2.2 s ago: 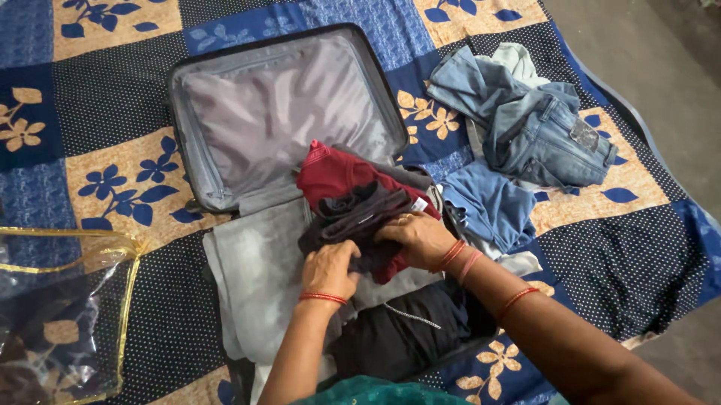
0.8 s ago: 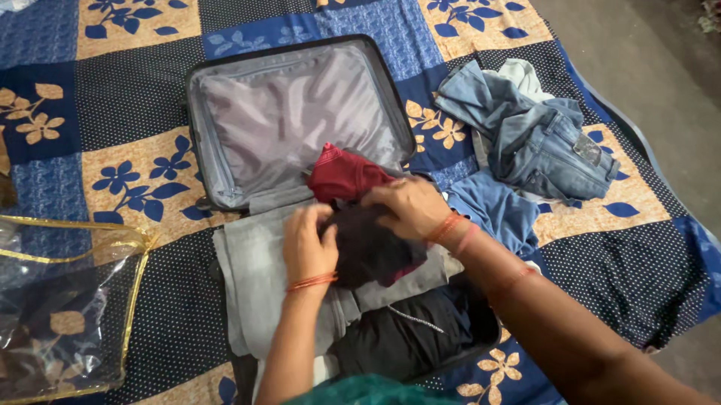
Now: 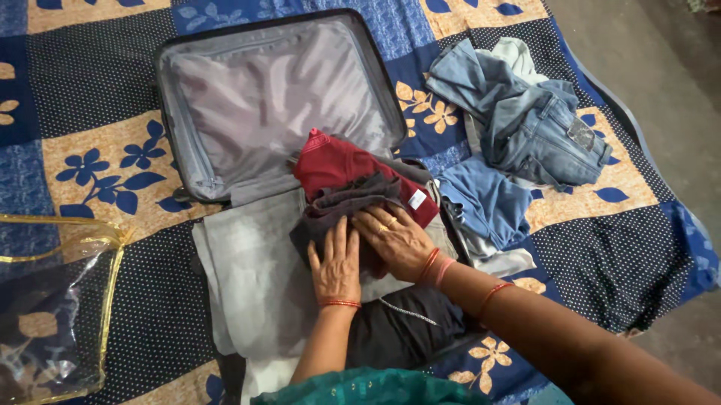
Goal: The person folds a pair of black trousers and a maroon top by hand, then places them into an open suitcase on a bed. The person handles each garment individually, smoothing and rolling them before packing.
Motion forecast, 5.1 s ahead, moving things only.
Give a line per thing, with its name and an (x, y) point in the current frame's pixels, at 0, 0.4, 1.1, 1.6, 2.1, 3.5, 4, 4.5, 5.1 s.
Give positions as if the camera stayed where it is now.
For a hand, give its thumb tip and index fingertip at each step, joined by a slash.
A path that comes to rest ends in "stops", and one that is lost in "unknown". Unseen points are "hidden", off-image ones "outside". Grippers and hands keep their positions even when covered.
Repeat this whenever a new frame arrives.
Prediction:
black trousers: (349, 214) (357, 222) (350, 237) (366, 229) (415, 287) (480, 285) (476, 287) (469, 285) (460, 302)
left hand: (351, 255)/(352, 228) (355, 267)/(360, 246) (355, 260)/(338, 230) (352, 261)/(349, 215) (392, 292)/(409, 261) (472, 292)/(483, 272) (466, 298)/(470, 279) (462, 293)/(464, 273) (460, 292)/(462, 273)
right hand: (377, 256)/(355, 220) (402, 252)/(379, 238) (372, 255)/(356, 220) (390, 238)/(365, 210) (415, 304)/(418, 251) (478, 326)/(485, 294) (470, 337)/(470, 295) (468, 336)/(472, 294) (471, 334)/(471, 287)

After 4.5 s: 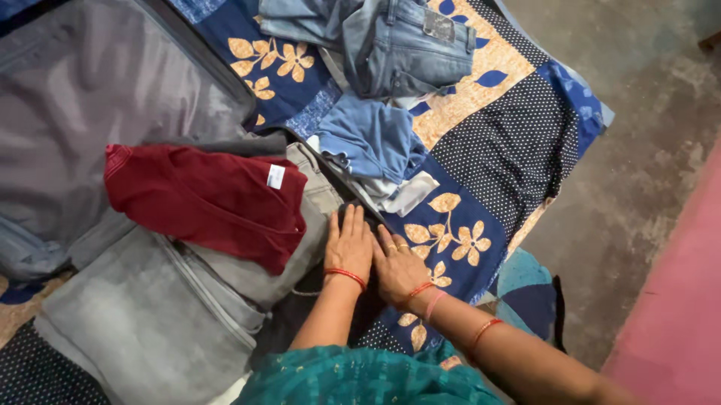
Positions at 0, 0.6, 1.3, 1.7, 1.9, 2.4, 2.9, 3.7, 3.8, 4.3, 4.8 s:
black trousers: (367, 231) (367, 250) (355, 238) (359, 239) (362, 240) (368, 241) stops
maroon top: (210, 199) (210, 199) (210, 199) (222, 195) (226, 197) (220, 189) (140, 131) (146, 214) (159, 208) (171, 209) (154, 242)
left hand: (366, 241)/(362, 219) (365, 239)/(363, 219) (342, 217)/(339, 199) (176, 178)/(133, 161) (166, 180)/(117, 170) (155, 171)/(127, 162) (93, 203)/(6, 176) outside/(23, 192) outside/(17, 193) (27, 250)/outside outside
right hand: (383, 280)/(373, 238) (388, 275)/(371, 231) (361, 253)/(351, 223) (228, 208)/(185, 167) (231, 213)/(192, 165) (198, 200)/(191, 110) (114, 152)/(97, 106) (148, 217)/(132, 160) (155, 186)/(141, 160) (135, 123)/(115, 129) (93, 139)/(58, 139)

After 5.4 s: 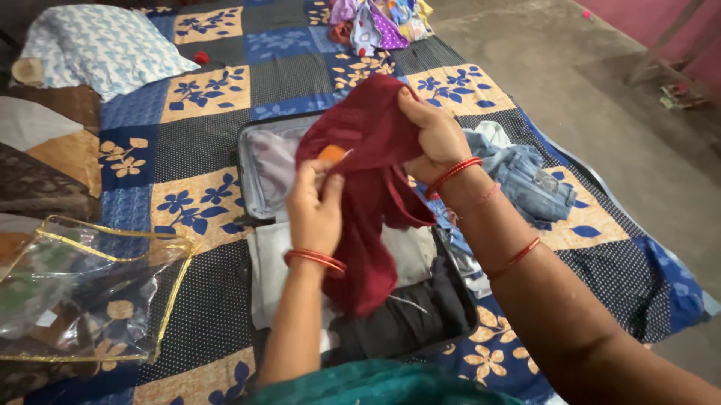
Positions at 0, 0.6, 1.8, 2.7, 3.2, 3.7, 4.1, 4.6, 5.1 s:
maroon top: (363, 186) (346, 232) (370, 176) (366, 193) (368, 181) (381, 190) (368, 183) (355, 183) (351, 196)
left hand: (346, 170)/(339, 165) (363, 163)/(349, 143) (324, 177)/(315, 167) (358, 73)/(362, 75) (325, 145)/(309, 126) (391, 168)/(343, 133) (298, 124)/(300, 116) (305, 128)/(311, 115) (334, 145)/(330, 136)
right hand: (403, 93)/(385, 93) (359, 165)/(352, 164) (400, 77)/(372, 86) (359, 138)/(351, 118) (382, 103)/(377, 112) (398, 73)/(378, 87) (410, 68)/(381, 78) (404, 70)/(369, 79) (405, 83)/(376, 79)

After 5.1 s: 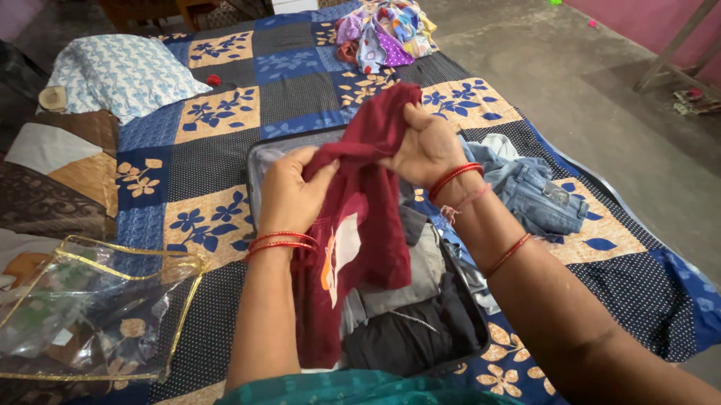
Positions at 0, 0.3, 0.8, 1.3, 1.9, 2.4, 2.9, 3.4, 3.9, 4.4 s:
maroon top: (355, 214) (361, 208) (368, 213) (376, 230) (380, 209) (367, 205) (379, 188) (361, 202) (384, 190) (371, 223)
left hand: (338, 165)/(334, 156) (365, 188)/(347, 166) (378, 184)/(359, 160) (349, 203)/(342, 182) (374, 190)/(342, 127) (320, 154)/(323, 135) (362, 212)/(348, 176) (303, 154)/(295, 130) (355, 128)/(330, 85) (321, 167)/(331, 172)
right hand: (408, 102)/(379, 100) (404, 107)/(380, 103) (398, 110)/(379, 101) (392, 127)/(376, 132) (371, 152)/(366, 142) (380, 167)/(375, 128) (384, 135)/(382, 120) (400, 128)/(404, 97) (387, 137)/(377, 104) (378, 161)/(379, 161)

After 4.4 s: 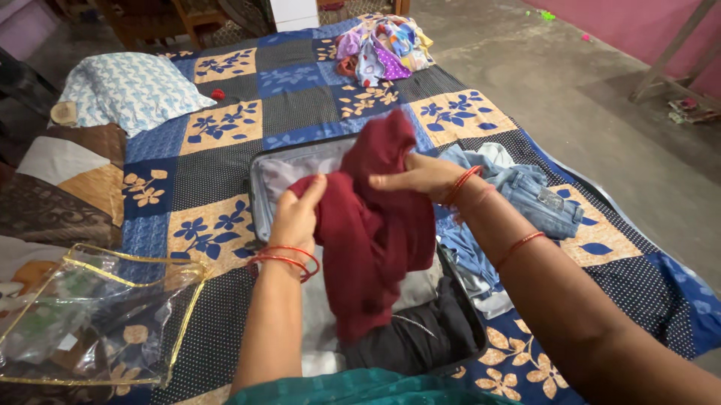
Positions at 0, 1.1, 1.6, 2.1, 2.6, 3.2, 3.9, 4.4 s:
maroon top: (370, 231) (352, 230) (346, 223) (354, 211) (369, 231) (334, 199) (367, 242) (353, 225)
left hand: (320, 177)/(330, 182) (271, 163)/(268, 189) (279, 140)/(291, 142) (251, 149)/(242, 129) (321, 173)/(310, 170) (252, 151)/(252, 162) (328, 163)/(329, 175) (317, 163)/(319, 164)
right hand: (375, 171)/(377, 171) (415, 164)/(395, 142) (379, 186)/(372, 180) (406, 160)/(399, 155) (406, 158)/(398, 149) (431, 156)/(423, 143) (365, 189)/(363, 178) (373, 191)/(369, 169)

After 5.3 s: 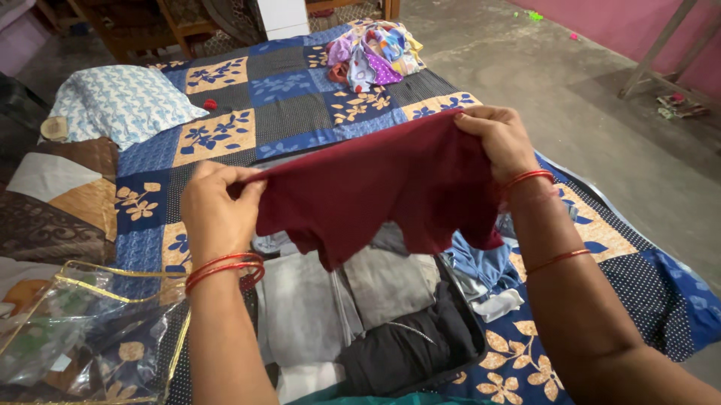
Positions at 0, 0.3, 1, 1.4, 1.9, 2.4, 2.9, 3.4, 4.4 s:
maroon top: (377, 186) (383, 229) (367, 237) (371, 239) (374, 246) (381, 202) (356, 192) (359, 199) (368, 221)
left hand: (265, 182)/(255, 171) (288, 179)/(284, 179) (330, 172)/(347, 168) (352, 181)/(353, 163) (350, 178)/(326, 148) (308, 204)/(298, 190) (275, 154)/(255, 131) (289, 173)/(291, 161) (348, 128)/(352, 124)
right hand: (460, 117)/(451, 117) (437, 126)/(429, 120) (359, 188)/(353, 161) (377, 164)/(359, 150) (372, 169)/(358, 148) (426, 126)/(414, 101) (446, 115)/(451, 82) (469, 130)/(454, 103) (360, 173)/(365, 132)

